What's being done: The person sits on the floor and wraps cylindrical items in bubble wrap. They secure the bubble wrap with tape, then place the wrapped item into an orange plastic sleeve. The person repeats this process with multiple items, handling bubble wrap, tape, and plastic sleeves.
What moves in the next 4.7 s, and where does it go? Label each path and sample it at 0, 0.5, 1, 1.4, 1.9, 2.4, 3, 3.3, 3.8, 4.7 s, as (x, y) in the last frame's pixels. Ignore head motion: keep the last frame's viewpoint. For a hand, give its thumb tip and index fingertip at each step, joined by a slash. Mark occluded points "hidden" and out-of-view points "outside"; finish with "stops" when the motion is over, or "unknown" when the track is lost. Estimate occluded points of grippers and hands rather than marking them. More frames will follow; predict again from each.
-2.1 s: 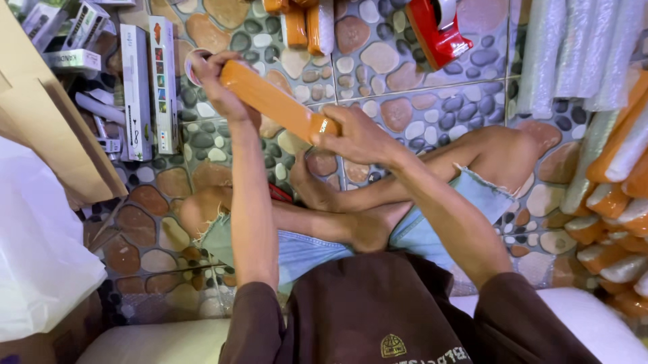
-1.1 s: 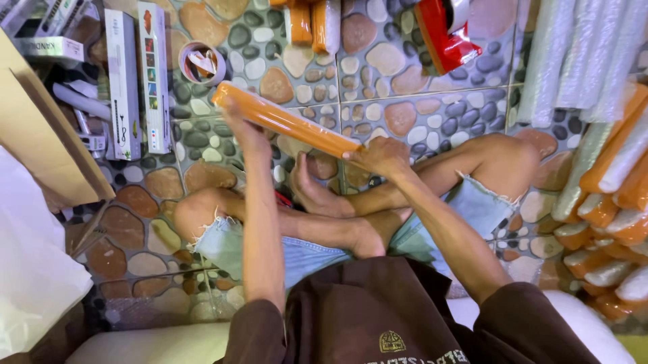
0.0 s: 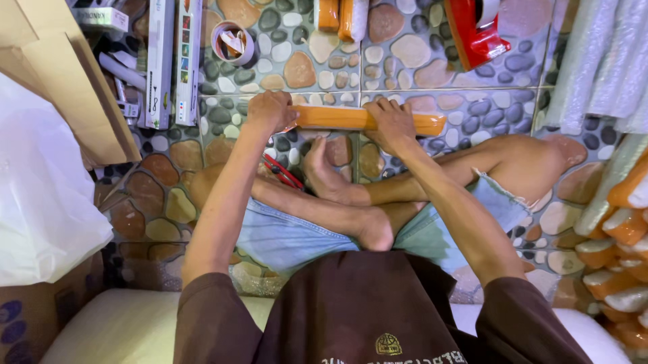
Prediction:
long bubble-wrapped package with orange tape: (362, 119) (348, 122) (333, 129) (333, 129) (359, 115) outside outside stops
long bubble-wrapped package: (579, 63) (579, 63) (579, 63) (579, 63) (579, 63) (579, 63) (579, 63) outside (431, 202) (372, 181)
orange tape roll: hidden (249, 116) (268, 107) (254, 129) (228, 126) (240, 122) (243, 124) (247, 124) (241, 129) (241, 129)
red utility knife: (282, 172) (282, 172) (312, 164) (299, 137) (275, 170) stops
left hand: (295, 113)/(288, 106) (299, 114)/(271, 95) (291, 104)/(280, 98) (275, 100)/(278, 101) (243, 114)/(239, 113) (255, 116)/(248, 113) (261, 117)/(255, 111) (269, 129)/(245, 106) (426, 199)/(431, 155) (376, 164)/(375, 141)
right hand: (366, 132)/(365, 108) (296, 157)/(299, 138) (315, 175)/(309, 152) (287, 153)/(287, 135) (410, 143)/(418, 112) (405, 13)/outside (538, 62)/(574, 49) (524, 61)/(544, 67) (477, 213)/(435, 152) (385, 153)/(385, 149)

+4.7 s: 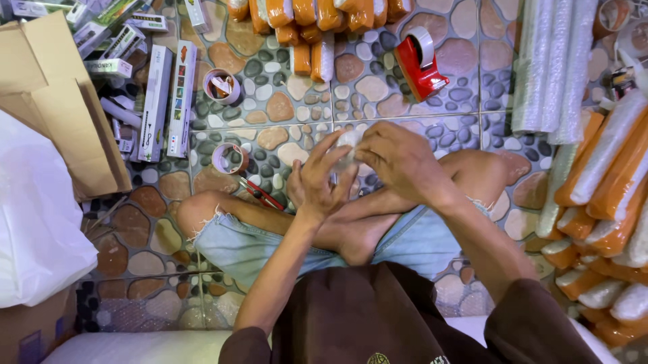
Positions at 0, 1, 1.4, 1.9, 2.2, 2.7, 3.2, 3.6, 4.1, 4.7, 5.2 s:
long bubble-wrapped package: (346, 152) (338, 133) (351, 125) (362, 131) (364, 145) (318, 146) (359, 159) (353, 155) (342, 158) (347, 162) (353, 150)
left hand: (352, 164)/(350, 148) (339, 141)/(333, 125) (350, 135)/(343, 124) (370, 138)/(366, 132) (379, 149)/(356, 160) (327, 151)/(300, 114) (318, 179)/(273, 147) (353, 174)/(341, 147) (343, 166)/(344, 163) (341, 165)/(342, 150) (359, 164)/(350, 148)
right hand: (359, 153)/(359, 151) (442, 72)/(449, 65) (451, 81)/(448, 85) (387, 122)/(391, 125) (366, 134)/(385, 141) (343, 181)/(339, 180) (358, 173)/(363, 158) (357, 175)/(373, 150) (349, 157)/(351, 155) (346, 160)/(345, 154) (431, 70)/(433, 67)

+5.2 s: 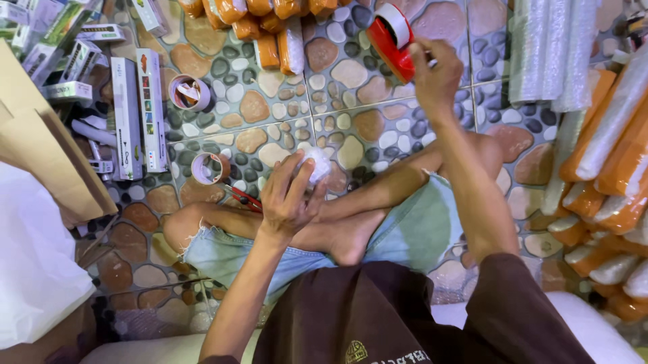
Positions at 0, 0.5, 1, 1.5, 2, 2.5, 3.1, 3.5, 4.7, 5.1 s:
long bubble-wrapped package: (314, 167) (329, 165) (332, 175) (330, 176) (277, 145) (327, 134) (322, 136) (311, 152) stops
orange tape roll: (210, 168) (210, 168) (210, 168) (210, 168) (210, 168) (210, 168) (224, 155) (274, 212) (293, 209) (294, 210)
left hand: (324, 180)/(312, 164) (341, 176)/(327, 164) (353, 190)/(346, 182) (346, 182)/(321, 161) (223, 113)/(210, 112) (270, 135)/(257, 139) (244, 167)/(236, 171) (301, 228)/(286, 238) (305, 225)/(307, 227) (316, 229)/(305, 226)
right hand: (403, 56)/(406, 51) (430, 73)/(433, 75) (344, 157)/(348, 157) (331, 157)/(328, 124) (333, 179)/(337, 149) (372, 136)/(379, 96) (376, 143)/(385, 112) (292, 226)/(307, 174) (328, 206)/(329, 205) (324, 209)/(324, 203)

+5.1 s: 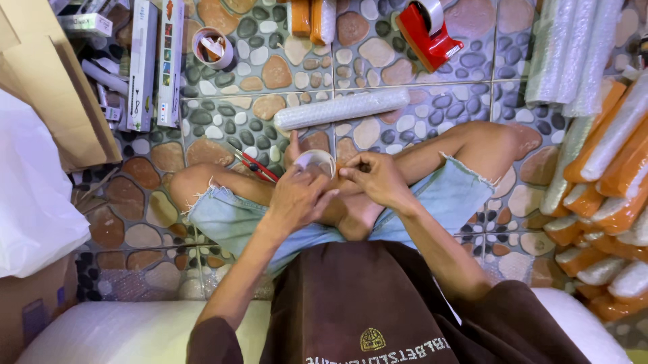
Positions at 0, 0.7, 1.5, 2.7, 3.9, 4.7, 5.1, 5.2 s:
long bubble-wrapped package: (342, 108) (348, 108) (338, 98) (306, 79) (393, 96) (330, 113) (316, 112) (319, 114)
orange tape roll: (315, 168) (244, 131) (250, 114) hidden (288, 172) (253, 117) (220, 118) (222, 119)
left hand: (335, 188)/(324, 185) (258, 126)/(250, 111) (264, 111)/(264, 95) (249, 33)/(289, 50) (343, 152)/(339, 108) (270, 108)/(265, 101) (274, 111)/(239, 103) (277, 112)/(241, 102)
right hand: (343, 172)/(343, 167) (417, 89)/(422, 93) (394, 89)/(400, 89) (325, 104)/(343, 113) (370, 139)/(364, 102) (327, 128)/(332, 109) (323, 132)/(325, 105) (306, 135)/(301, 111)

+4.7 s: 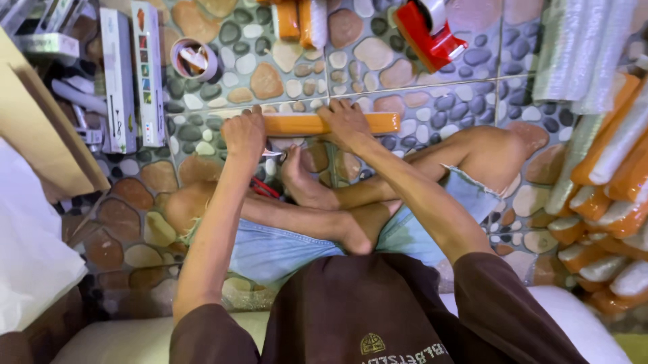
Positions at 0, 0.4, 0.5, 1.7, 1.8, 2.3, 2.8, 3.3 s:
long bubble-wrapped package: (322, 124) (307, 126) (310, 129) (291, 135) (291, 135) (305, 91) outside outside
orange tape roll: (241, 129) (206, 135) (209, 135) (186, 131) (198, 134) (208, 135) (215, 138) (232, 135)
red utility knife: (263, 188) (263, 188) (263, 188) (255, 162) (267, 174) stops
long bubble-wrapped package: (556, 47) (556, 47) (556, 47) (556, 47) (556, 47) (556, 47) (556, 47) outside
left hand: (258, 119)/(252, 110) (262, 123)/(224, 116) (265, 124)/(226, 114) (202, 107)/(208, 112) (207, 112)/(206, 114) (220, 126)/(211, 123) (233, 132)/(229, 125) (246, 127)/(229, 120)
right hand: (320, 136)/(324, 116) (316, 143)/(316, 115) (297, 148)/(291, 124) (249, 176)/(246, 153) (280, 162)/(277, 146) (349, 136)/(363, 111) outside (522, 72)/(554, 66)

